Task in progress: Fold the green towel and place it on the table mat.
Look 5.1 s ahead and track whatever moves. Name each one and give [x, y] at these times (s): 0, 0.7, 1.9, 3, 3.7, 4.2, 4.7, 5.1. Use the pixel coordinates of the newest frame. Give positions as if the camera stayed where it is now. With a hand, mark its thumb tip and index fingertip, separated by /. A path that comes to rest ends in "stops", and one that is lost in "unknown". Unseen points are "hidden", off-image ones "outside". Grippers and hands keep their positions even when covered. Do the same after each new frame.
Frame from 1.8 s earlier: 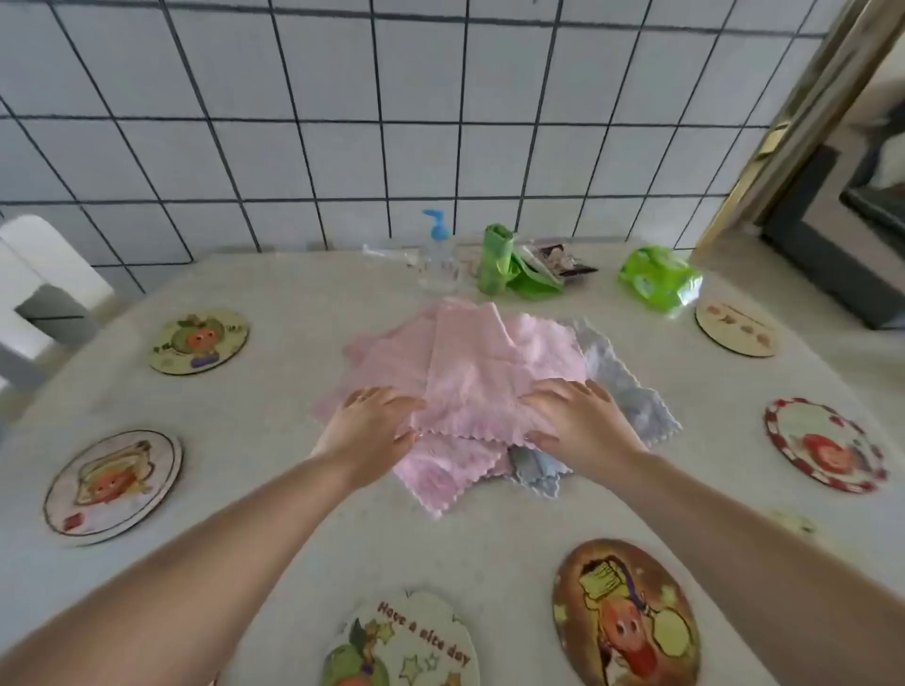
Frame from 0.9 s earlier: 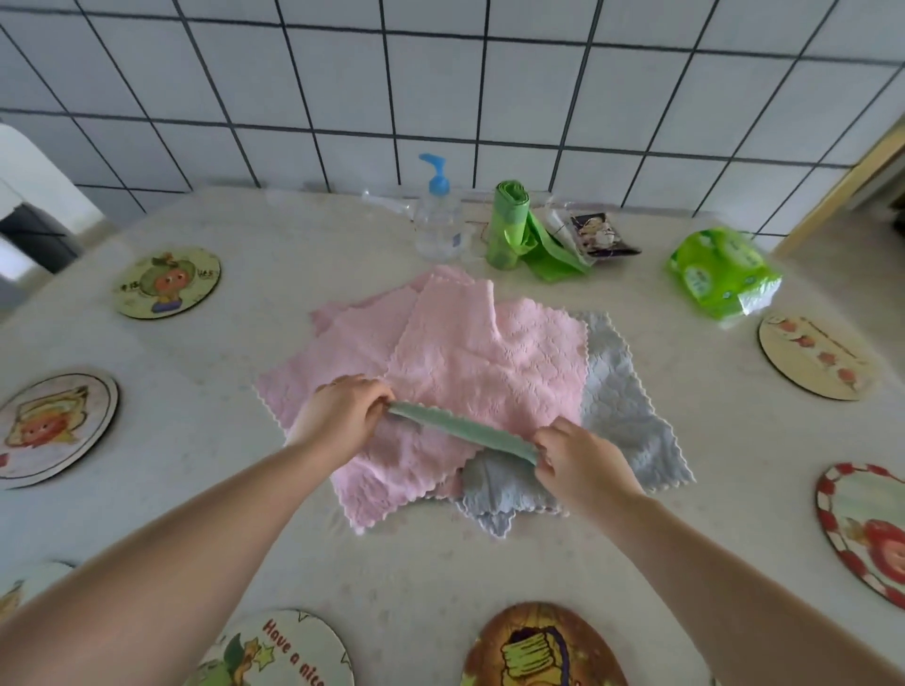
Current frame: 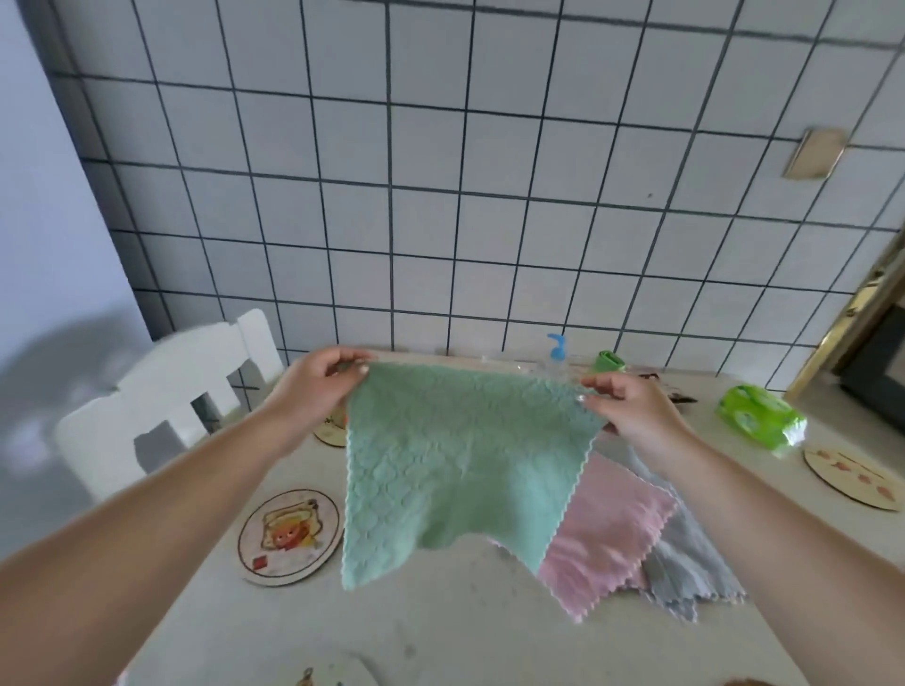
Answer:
green towel with pink reverse: [464, 455] [333, 596] [355, 678] [350, 684] [356, 677] outside [351, 678] outside
left hand: [369, 363]/[378, 360] [203, 560]/[201, 568] [256, 614]/[252, 589] outside/[232, 683] outside/[356, 665] outside outside/[301, 673] [293, 685]/[301, 613]
right hand: [577, 396]/[574, 382] [460, 579]/[455, 582] [450, 603]/[457, 609] outside [376, 669]/[393, 614] [352, 618]/[358, 607] [389, 616]/[378, 602] [380, 685]/[383, 603]

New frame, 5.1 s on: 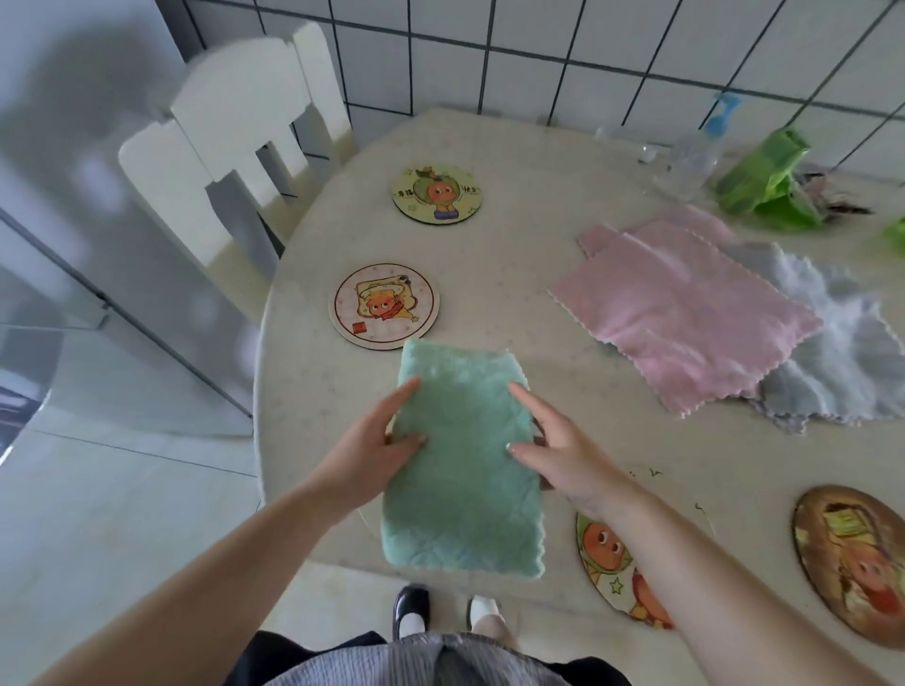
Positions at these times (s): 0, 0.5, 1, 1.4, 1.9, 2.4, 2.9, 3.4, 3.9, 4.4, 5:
green towel with pink reverse: [462, 453] [448, 479] [456, 447] [458, 414] [460, 412] [461, 415] [460, 415] [462, 266] [442, 178] stops
left hand: [422, 432]/[423, 376] [386, 500]/[411, 480] [401, 475]/[419, 456] [419, 395]/[419, 393] [427, 402]/[421, 368] [451, 412]/[445, 364] [401, 407]/[417, 389] [418, 258]/[427, 232] [405, 177]/[410, 152] [432, 177]/[425, 161] [482, 194]/[487, 193]
right hand: [503, 443]/[503, 378] [506, 511]/[482, 491] [507, 495]/[490, 497] [504, 416]/[515, 443] [487, 432]/[502, 388] [469, 424]/[492, 372] [502, 412]/[510, 400] [508, 262]/[515, 249] [465, 198]/[468, 170] [445, 195]/[454, 167] [516, 190]/[511, 184]

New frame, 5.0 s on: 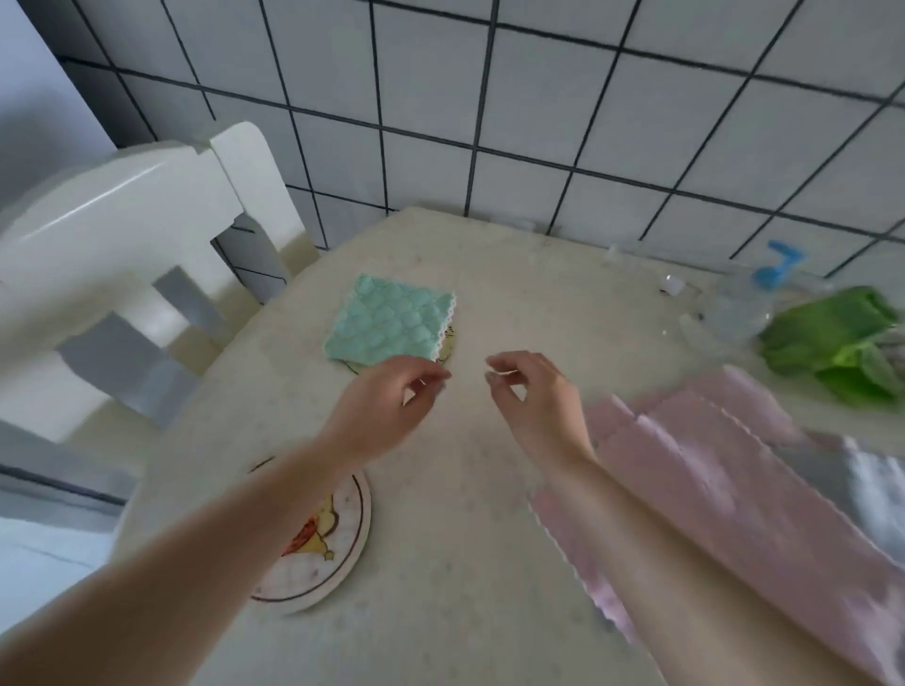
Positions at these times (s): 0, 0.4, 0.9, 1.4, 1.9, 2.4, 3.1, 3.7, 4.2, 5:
green towel with pink reverse: [742, 530] [742, 530] [670, 513] [726, 484] [557, 481] [466, 446] outside outside outside outside
left hand: [440, 381]/[450, 374] [592, 563]/[608, 557] [625, 617]/[636, 592] [793, 599]/[735, 568] [431, 493]/[415, 480] outside outside [270, 642]/[255, 670] outside/[265, 650] outside
right hand: [490, 375]/[485, 364] [747, 599]/[728, 574] outside outside outside outside outside outside outside [426, 669]/[422, 629]

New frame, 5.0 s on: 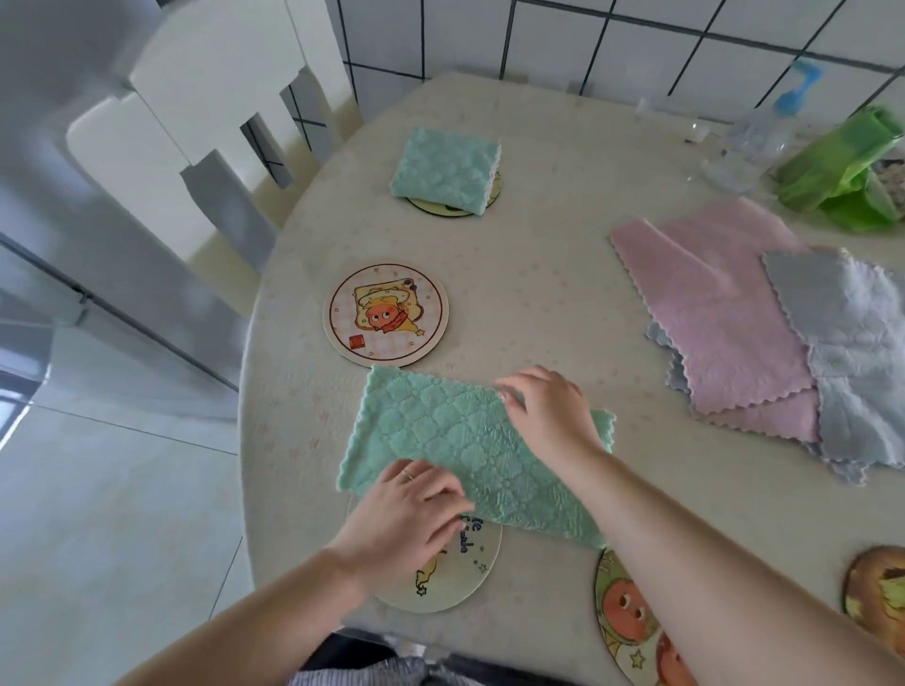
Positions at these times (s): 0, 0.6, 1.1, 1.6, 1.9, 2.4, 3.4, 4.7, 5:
green towel with pink reverse: [474, 453] [475, 440] [482, 506] [459, 526] [459, 524] [469, 465] [469, 437] [399, 321] [394, 314]
left hand: [467, 523]/[476, 512] [438, 482]/[448, 480] [434, 478]/[446, 421] [382, 536]/[416, 517] [382, 572]/[412, 530] [399, 509]/[428, 485] [456, 439]/[453, 396] [336, 309]/[357, 278] [331, 302]/[349, 277]
right hand: [503, 388]/[495, 371] [511, 379]/[517, 376] [527, 500]/[525, 428] [517, 567]/[485, 553] [515, 603]/[489, 559] [535, 530]/[511, 504] [478, 437]/[494, 392] [431, 336]/[462, 286] [428, 322]/[429, 283]

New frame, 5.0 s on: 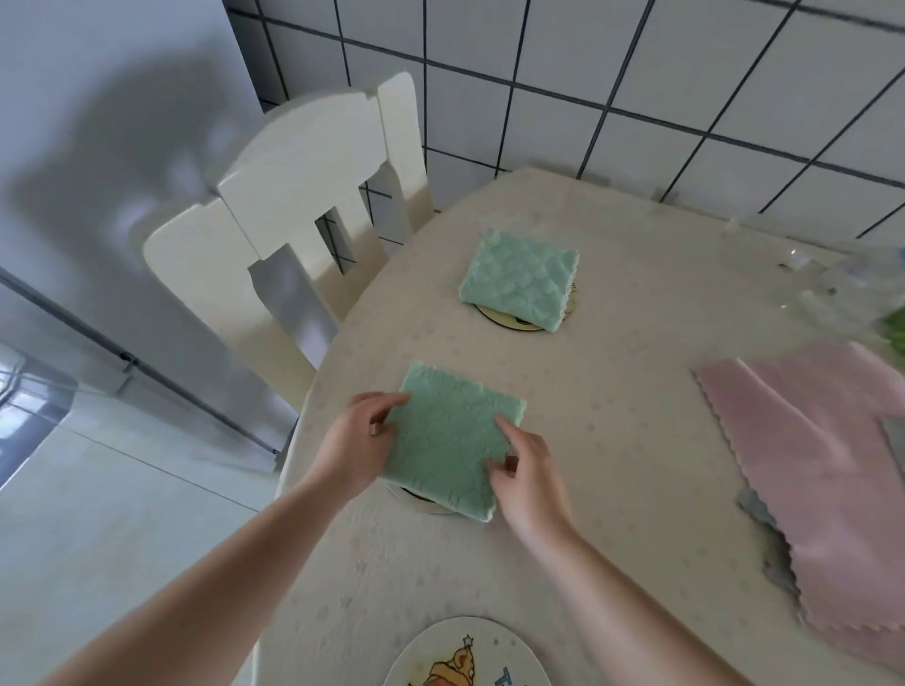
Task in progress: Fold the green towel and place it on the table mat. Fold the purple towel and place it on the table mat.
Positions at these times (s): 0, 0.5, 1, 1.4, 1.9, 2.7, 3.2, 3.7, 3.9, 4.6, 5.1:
purple towel with grey reverse: [895, 453] [895, 453] [895, 453] [895, 453] [895, 453] [895, 470] outside [710, 324] [691, 361] [558, 620] [549, 617]
left hand: [385, 424]/[407, 395] [441, 466]/[436, 409] [607, 531]/[619, 521] [845, 643]/[842, 640] outside outside outside outside [882, 596]/[802, 580] outside [499, 588]/[486, 617]
right hand: [489, 460]/[494, 412] [466, 482]/[486, 419] [703, 571]/[694, 549] outside outside outside outside outside outside outside outside

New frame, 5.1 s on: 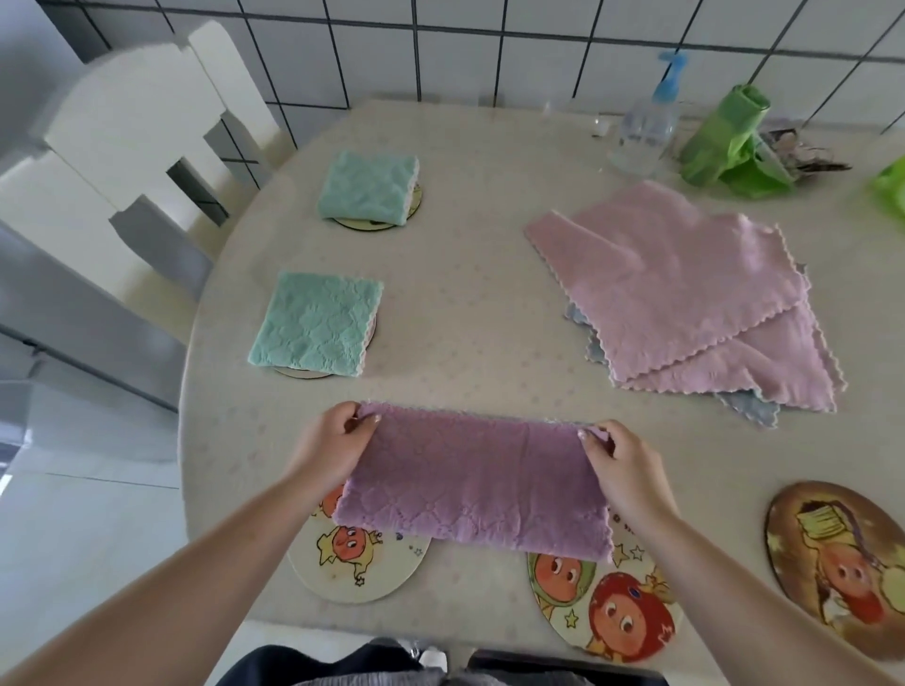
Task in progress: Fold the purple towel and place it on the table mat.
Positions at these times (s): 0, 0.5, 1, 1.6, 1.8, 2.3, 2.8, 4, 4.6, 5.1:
purple towel with grey reverse: [478, 478] [477, 476] [475, 470] [475, 477] [473, 466] [481, 493] [474, 489] [472, 434] [474, 441] [478, 440]
left hand: [375, 415]/[366, 435] [385, 414]/[375, 385] [450, 491]/[431, 437] [467, 530]/[477, 533] [456, 525]/[462, 519] [425, 499]/[432, 463] [429, 495]/[437, 441] [413, 462]/[427, 456] [429, 440]/[430, 387] [445, 437]/[451, 392]
right hand: [585, 429]/[581, 442] [573, 421]/[583, 393] [489, 502]/[509, 445] [472, 414]/[475, 404] [484, 406]/[487, 402] [517, 470]/[505, 427] [506, 526]/[508, 458] [525, 467]/[525, 489] [509, 455]/[511, 409] [502, 433]/[509, 394]

